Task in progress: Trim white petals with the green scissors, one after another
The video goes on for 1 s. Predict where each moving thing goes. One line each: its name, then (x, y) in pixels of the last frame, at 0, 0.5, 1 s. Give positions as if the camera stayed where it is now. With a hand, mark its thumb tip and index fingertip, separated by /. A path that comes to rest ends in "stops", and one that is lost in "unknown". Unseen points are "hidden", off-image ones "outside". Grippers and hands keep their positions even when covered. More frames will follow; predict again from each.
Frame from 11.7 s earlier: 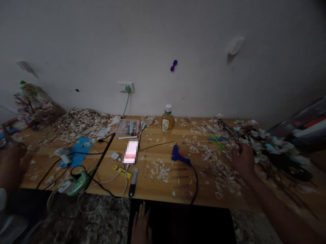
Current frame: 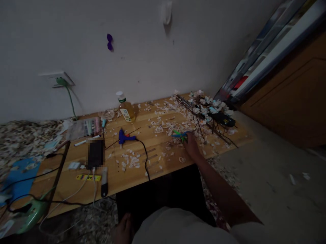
green and blue scissors: (180, 136) (190, 120) (140, 212)
right hand: (182, 138)/(184, 134) (192, 124)/(191, 121) (156, 211)/(154, 209)

